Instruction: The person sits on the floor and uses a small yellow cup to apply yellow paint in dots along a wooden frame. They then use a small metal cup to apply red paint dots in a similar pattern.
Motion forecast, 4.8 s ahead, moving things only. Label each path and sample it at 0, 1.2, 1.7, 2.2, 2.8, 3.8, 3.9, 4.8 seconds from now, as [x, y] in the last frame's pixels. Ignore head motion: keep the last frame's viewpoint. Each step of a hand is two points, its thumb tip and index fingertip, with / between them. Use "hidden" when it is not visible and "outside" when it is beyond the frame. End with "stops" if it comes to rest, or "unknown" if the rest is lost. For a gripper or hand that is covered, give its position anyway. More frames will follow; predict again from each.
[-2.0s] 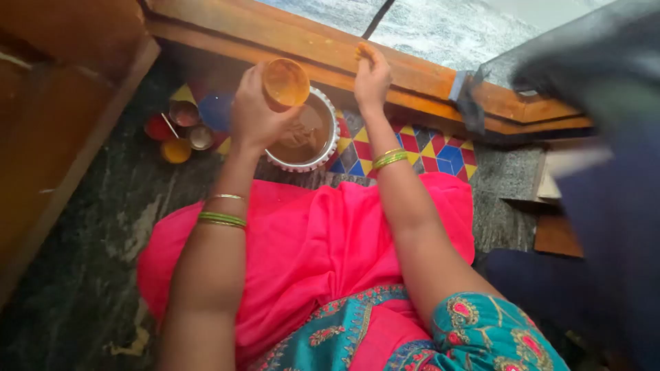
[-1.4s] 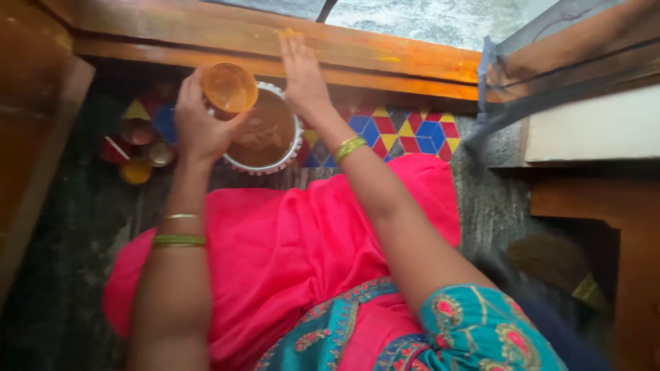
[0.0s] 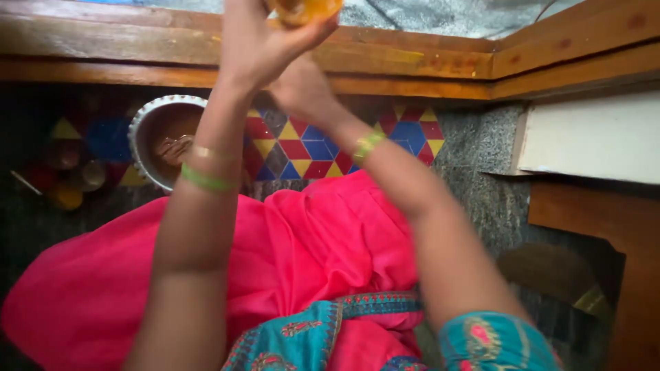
small yellow cup: [306, 8] [338, 94] [407, 109] [452, 98] [414, 104] [398, 113] [401, 118] [459, 123]
left hand: [313, 32]/outside [353, 118]/[332, 64] [404, 135]/[406, 81] [450, 127]/[448, 69] [420, 132]/[415, 82] [408, 138]/[397, 90] [409, 141]/[400, 96] [455, 152]/[459, 96]
right hand: [271, 82]/[268, 57] [404, 91]/[431, 76] [430, 124]/[422, 106] [502, 92]/[507, 83] [488, 99]/[503, 64] unknown

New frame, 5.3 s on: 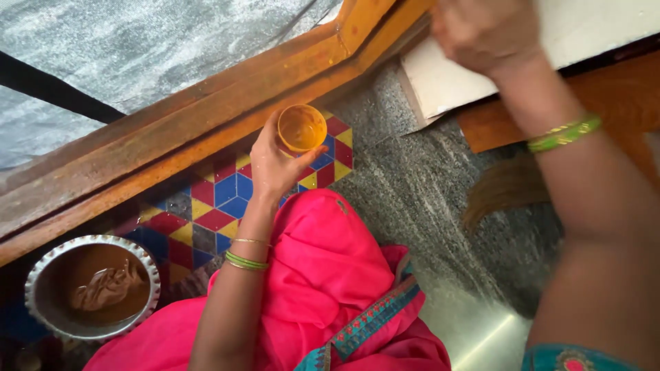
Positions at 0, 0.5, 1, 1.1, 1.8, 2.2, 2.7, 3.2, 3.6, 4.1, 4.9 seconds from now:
small yellow cup: [301, 129] [304, 137] [328, 134] [327, 129] [330, 116] [294, 136] [294, 149] [264, 159] [235, 170] [243, 171] [214, 199]
left hand: [325, 148]/[285, 109] [326, 158]/[286, 116] [335, 160]/[310, 111] [341, 156]/[310, 105] [352, 137]/[312, 91] [318, 153]/[273, 113] [316, 166]/[275, 127] [290, 170]/[240, 143] [265, 178]/[210, 160] [269, 181]/[219, 159] [243, 202]/[187, 191]
right hand: [441, 21]/[442, 21] [359, 109]/[354, 88] [357, 139]/[329, 138] [393, 117]/[342, 126] [407, 73]/[399, 51] [423, 52]/[415, 21] [345, 140]/[328, 118] [302, 126]/[284, 123] [305, 126]/[298, 104] [333, 90]/[340, 70] [315, 117]/[312, 101]

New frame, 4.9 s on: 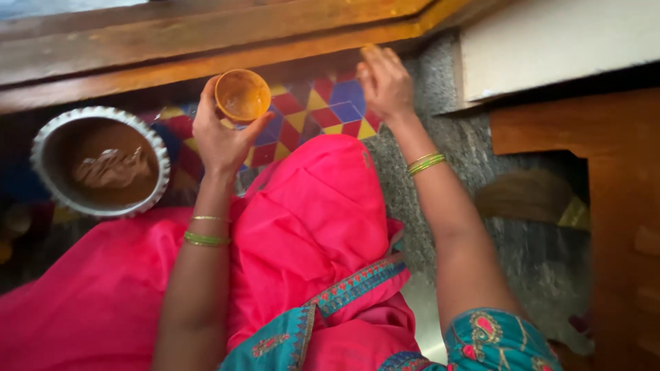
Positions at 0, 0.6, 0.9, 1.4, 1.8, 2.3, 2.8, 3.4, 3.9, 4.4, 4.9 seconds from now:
small yellow cup: [242, 97] [210, 127] [218, 130] [138, 128] outside [7, 108] outside outside outside outside outside
left hand: [269, 113]/[220, 77] [242, 141]/[186, 110] [241, 148]/[190, 113] [177, 136]/[113, 111] [31, 133]/outside [62, 126]/outside outside [32, 114]/outside outside outside outside
right hand: [361, 67]/[364, 52] [334, 86]/[331, 56] [239, 155]/[228, 135] [159, 39]/[144, 60] [209, 86]/[183, 54] [227, 67]/[193, 52] [174, 69]/[129, 56] [108, 95]/[71, 61] outside [55, 102]/[31, 75] [28, 120]/outside

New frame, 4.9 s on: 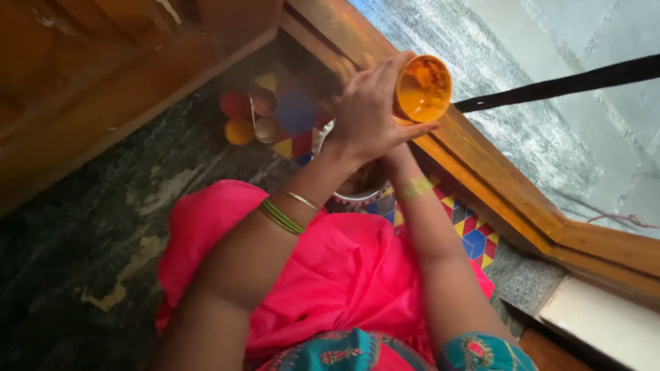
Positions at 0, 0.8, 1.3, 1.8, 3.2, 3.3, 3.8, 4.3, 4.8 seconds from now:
small yellow cup: [423, 90] [438, 106] [445, 108] [361, 24] [365, 120] [344, 101] [326, 31] [379, 55] [394, 76]
left hand: [436, 127]/[407, 52] [447, 142]/[427, 70] [454, 146]/[438, 72] [395, 46]/outside [372, 140]/[359, 87] [361, 126]/[334, 71] [364, 65]/outside [405, 94]/[350, 1] [414, 120]/[362, 18]
right hand: [340, 112]/[347, 81] [362, 123]/[369, 91] [286, 62]/[290, 21] [415, 158]/[431, 132] [350, 145]/[356, 130] [368, 107]/[339, 113] outside outside outside

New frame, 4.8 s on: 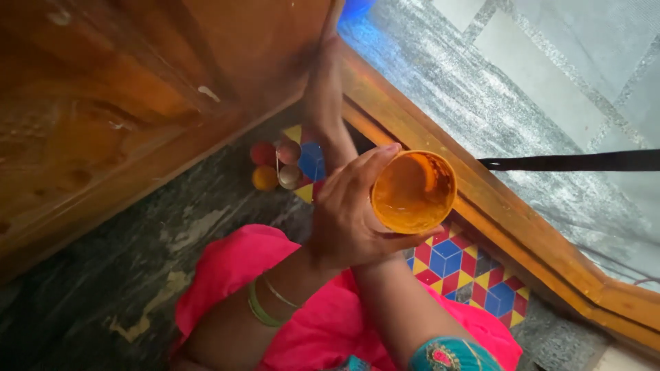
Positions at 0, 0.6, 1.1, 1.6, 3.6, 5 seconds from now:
small yellow cup: [412, 193] [406, 187] [386, 173] [367, 147] [396, 168] [396, 184]
left hand: [431, 228]/[385, 147] [428, 222]/[379, 144] [406, 202]/[366, 143] [378, 166]/[354, 122] [423, 197]/[375, 140] [414, 208]/[380, 151]
right hand: [345, 78]/[337, 62] [341, 82]/[335, 66] [423, 144]/[384, 124] [402, 151]/[368, 140] unknown

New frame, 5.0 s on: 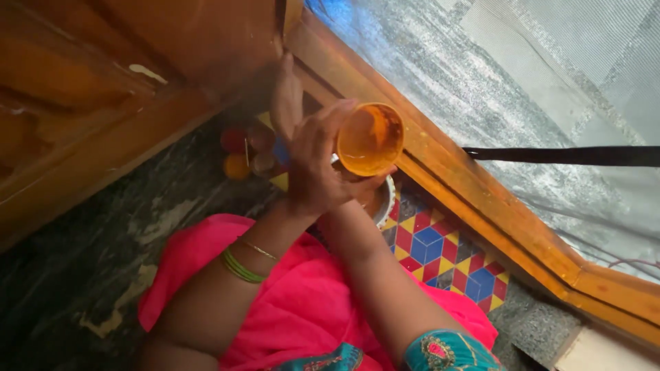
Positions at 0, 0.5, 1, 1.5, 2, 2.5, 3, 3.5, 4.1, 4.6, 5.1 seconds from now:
small yellow cup: [369, 140] [384, 137] [390, 131] [402, 152] [387, 146] [372, 141] [320, 105] [330, 112] [353, 132] [385, 152] [365, 140]
left hand: [390, 168]/[350, 103] [400, 167]/[372, 96] [410, 166]/[373, 92] [419, 192]/[389, 111] [401, 173]/[371, 102] [374, 158]/[362, 111] [345, 121]/[307, 81] [353, 133]/[319, 88] [369, 156]/[345, 108] [399, 182]/[372, 120] [384, 173]/[347, 111]
right hand: [327, 107]/[305, 99] [314, 65]/[294, 56] [301, 64]/[284, 60] [304, 47]/[298, 38] [320, 81]/[302, 84] [348, 168]/[354, 147] [355, 1]/[319, 19] [441, 155]/[436, 150] [447, 175]/[445, 162] [339, 74]/[335, 30] [371, 106]/[363, 80]

